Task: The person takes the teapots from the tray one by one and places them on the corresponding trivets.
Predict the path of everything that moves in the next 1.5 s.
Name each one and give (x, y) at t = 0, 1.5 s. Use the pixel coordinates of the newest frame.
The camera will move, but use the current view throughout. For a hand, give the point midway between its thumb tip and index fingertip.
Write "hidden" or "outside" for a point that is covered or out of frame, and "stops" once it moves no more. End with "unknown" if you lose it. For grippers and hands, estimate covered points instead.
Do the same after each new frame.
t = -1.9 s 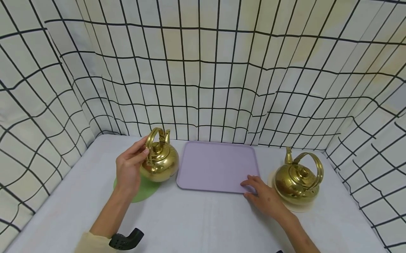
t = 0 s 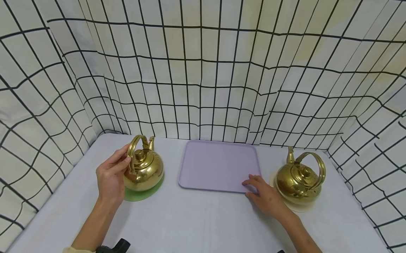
left hand: (123, 149) (118, 159)

